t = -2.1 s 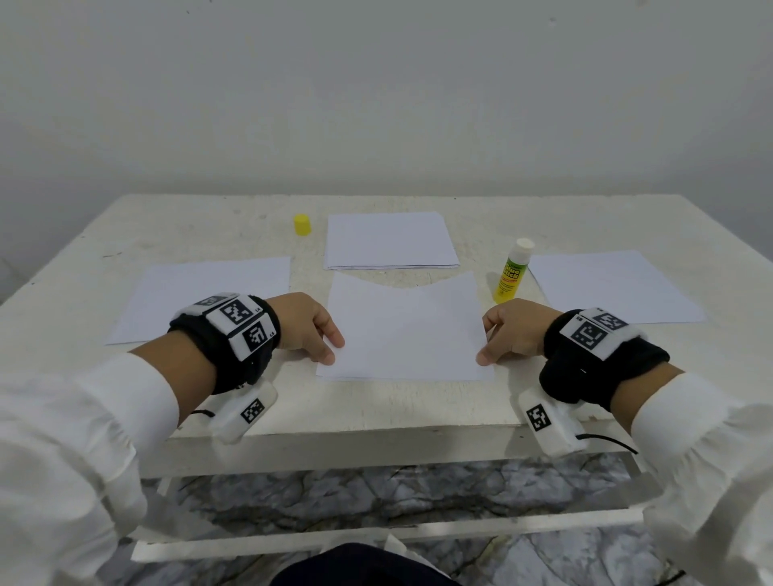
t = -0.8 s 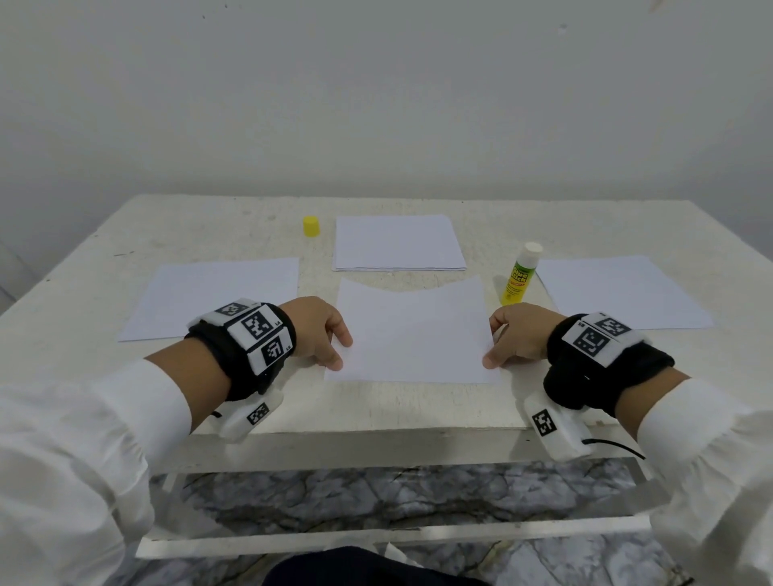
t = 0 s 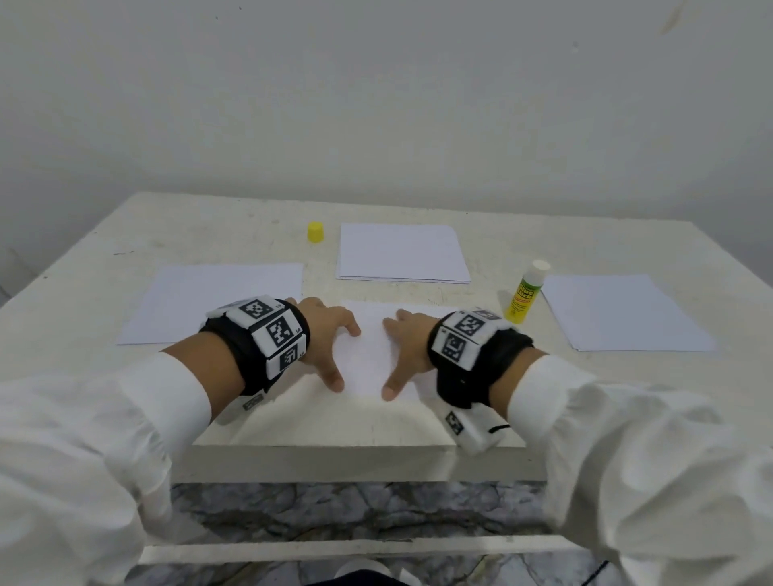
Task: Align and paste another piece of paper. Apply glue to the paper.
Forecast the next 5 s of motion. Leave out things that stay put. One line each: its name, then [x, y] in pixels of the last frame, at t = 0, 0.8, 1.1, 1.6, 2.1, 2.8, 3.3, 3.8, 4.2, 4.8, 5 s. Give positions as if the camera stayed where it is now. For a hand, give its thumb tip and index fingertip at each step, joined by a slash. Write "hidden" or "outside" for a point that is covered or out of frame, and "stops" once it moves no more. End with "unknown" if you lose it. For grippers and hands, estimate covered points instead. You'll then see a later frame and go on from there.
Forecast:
white paper sheet: [377, 350] [377, 350] [377, 350] [377, 350] [377, 350] [377, 350] [407, 349] [390, 267] [400, 253] stops
left hand: [345, 390]/[354, 329] [461, 398]/[451, 314] [373, 390]/[367, 299] [340, 390]/[343, 300] [341, 392]/[337, 312] [364, 384]/[360, 290] [357, 353]/[359, 288] [323, 276]/[335, 260] [370, 291]/[349, 248] [365, 281]/[349, 248] [387, 288]/[370, 263]
right hand: [380, 395]/[387, 322] [475, 398]/[466, 327] [481, 402]/[443, 315] [366, 388]/[336, 352] [462, 391]/[444, 308] [489, 396]/[453, 319] [488, 398]/[452, 325] [442, 287]/[453, 286] [428, 298]/[442, 280] [439, 284]/[444, 280] [422, 299]/[443, 300]

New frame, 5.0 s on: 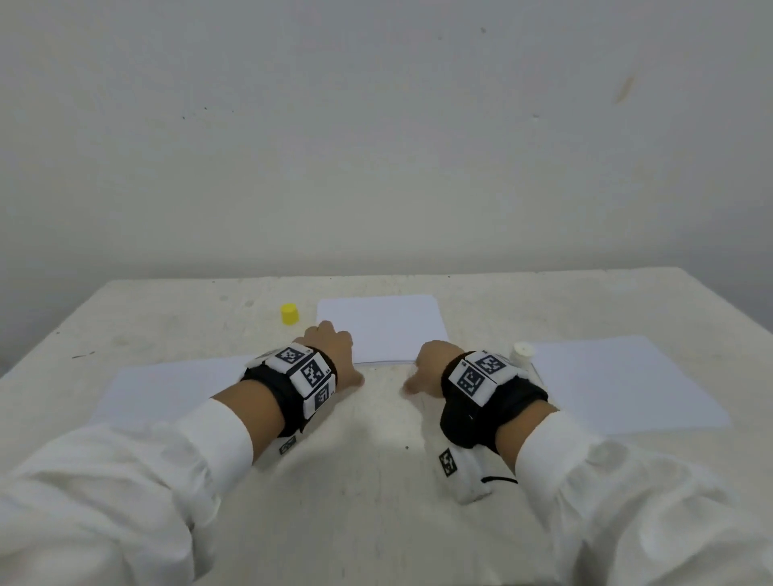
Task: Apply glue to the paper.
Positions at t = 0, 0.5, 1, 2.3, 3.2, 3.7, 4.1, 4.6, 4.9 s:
white paper sheet: [622, 383] [622, 383] [623, 380] [638, 381] [679, 520] [431, 493] [361, 516] stops
yellow glue stick: [522, 356] [522, 356] [522, 356] [522, 356] [522, 356] [512, 378] [451, 346] [323, 389] [346, 391]
left hand: [363, 376]/[345, 346] [587, 477]/[560, 459] [607, 391]/[561, 356] [614, 401]/[561, 370] [519, 474]/[515, 458] [344, 463]/[352, 429] [335, 499]/[337, 435] [353, 511]/[352, 445] [335, 505]/[347, 440]
right hand: [401, 387]/[424, 385] [614, 430]/[628, 445] [657, 421]/[647, 404] [647, 419]/[634, 409] [636, 385]/[623, 360] [502, 397]/[507, 384] [452, 357]/[453, 347] [310, 380]/[335, 381] [336, 383]/[357, 380]

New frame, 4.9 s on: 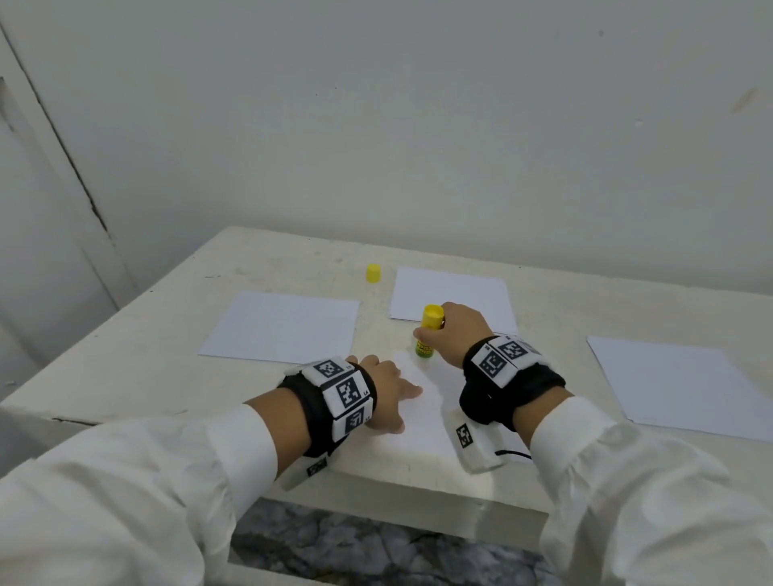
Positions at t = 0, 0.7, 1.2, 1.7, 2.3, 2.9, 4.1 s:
yellow glue stick: [429, 331] [540, 343] [407, 346] [412, 405] [563, 418] [542, 348] [607, 390]
left hand: [404, 423]/[417, 379] [406, 443]/[403, 367] [391, 442]/[396, 350] [387, 439]/[400, 353] [385, 438]/[399, 355] [402, 435]/[411, 355] [517, 435]/[504, 365]
right hand: [417, 327]/[435, 328] [529, 338]/[547, 346] [392, 345]/[414, 347] [399, 406]/[423, 409] [546, 415]/[566, 420] [526, 345]/[553, 350] [596, 398]/[599, 393]

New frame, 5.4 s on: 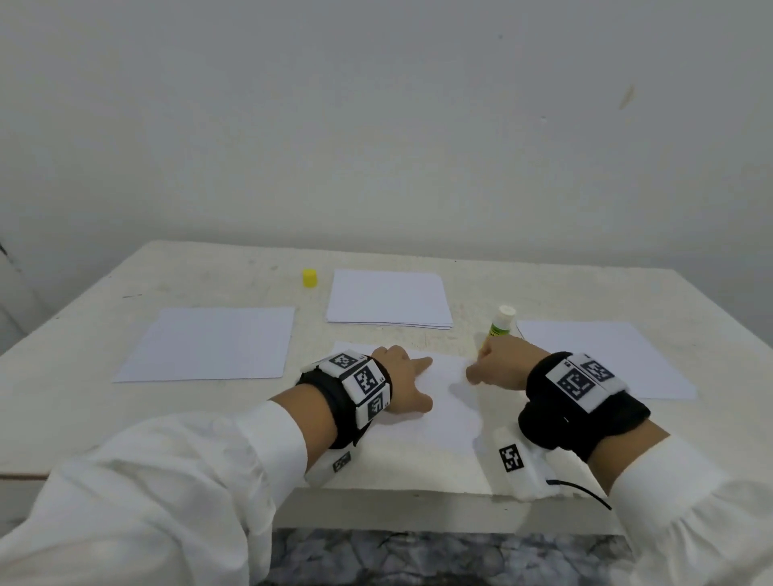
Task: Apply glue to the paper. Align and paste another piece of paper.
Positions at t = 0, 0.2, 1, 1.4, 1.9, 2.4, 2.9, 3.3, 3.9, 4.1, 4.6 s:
white paper sheet: [211, 343] [211, 343] [222, 343] [252, 311] [394, 365] [396, 388] stops
left hand: [428, 399]/[429, 351] [334, 366]/[341, 338] [173, 368]/[176, 340] [202, 323]/[191, 305] [330, 380]/[342, 362] [329, 400]/[335, 387] [332, 401]/[338, 388] [332, 404]/[339, 391] stops
right hand: [468, 377]/[485, 375] [357, 340]/[375, 344] [243, 369]/[276, 334] [306, 315]/[306, 314] [464, 400]/[476, 392] [466, 419]/[479, 403] [468, 418]/[481, 401] [469, 419]/[480, 402] [466, 416]/[480, 406] [464, 417]/[485, 406] [465, 427]/[486, 413]

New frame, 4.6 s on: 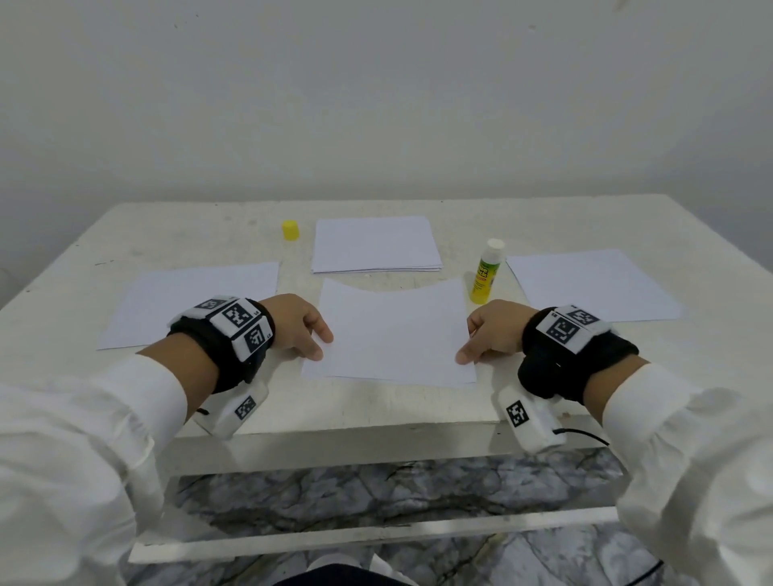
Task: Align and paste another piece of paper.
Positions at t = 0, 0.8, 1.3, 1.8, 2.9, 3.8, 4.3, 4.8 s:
white paper sheet: [391, 335] [390, 338] [385, 338] [382, 339] [386, 338] [387, 339] [377, 328] [377, 328]
left hand: [321, 355]/[328, 341] [317, 353]/[327, 339] [319, 351]/[328, 337] [319, 354]/[329, 338] [322, 356]/[331, 339] [320, 355]/[330, 339] [315, 372]/[327, 314] [322, 370]/[332, 307]
right hand: [457, 363]/[477, 347] [453, 367]/[470, 353] [454, 367]/[470, 353] [456, 367]/[466, 356] [459, 362]/[468, 347] [459, 369]/[469, 346] [459, 365]/[457, 272] [329, 371]/[337, 314]

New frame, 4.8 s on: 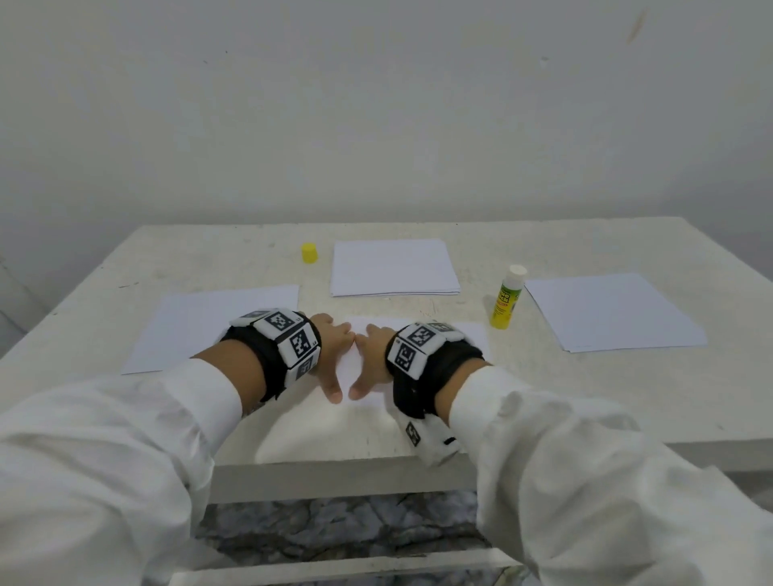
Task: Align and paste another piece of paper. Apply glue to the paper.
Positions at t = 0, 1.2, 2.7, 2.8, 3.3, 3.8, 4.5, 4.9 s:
white paper sheet: [393, 344] [393, 344] [377, 257] [380, 256] [390, 264] stops
left hand: [345, 396]/[352, 331] [371, 399]/[353, 310] [339, 284]/[330, 256] [351, 291]/[337, 253] [347, 298]/[341, 280] [488, 355]/[469, 352] [596, 323]/[565, 290] [600, 327]/[545, 299]
right hand: [351, 397]/[357, 338] [459, 402]/[464, 341] [419, 286]/[434, 283] [415, 279]/[433, 274] [419, 301]/[438, 289] [492, 368]/[511, 374] [615, 335]/[626, 341] [617, 334]/[616, 335]

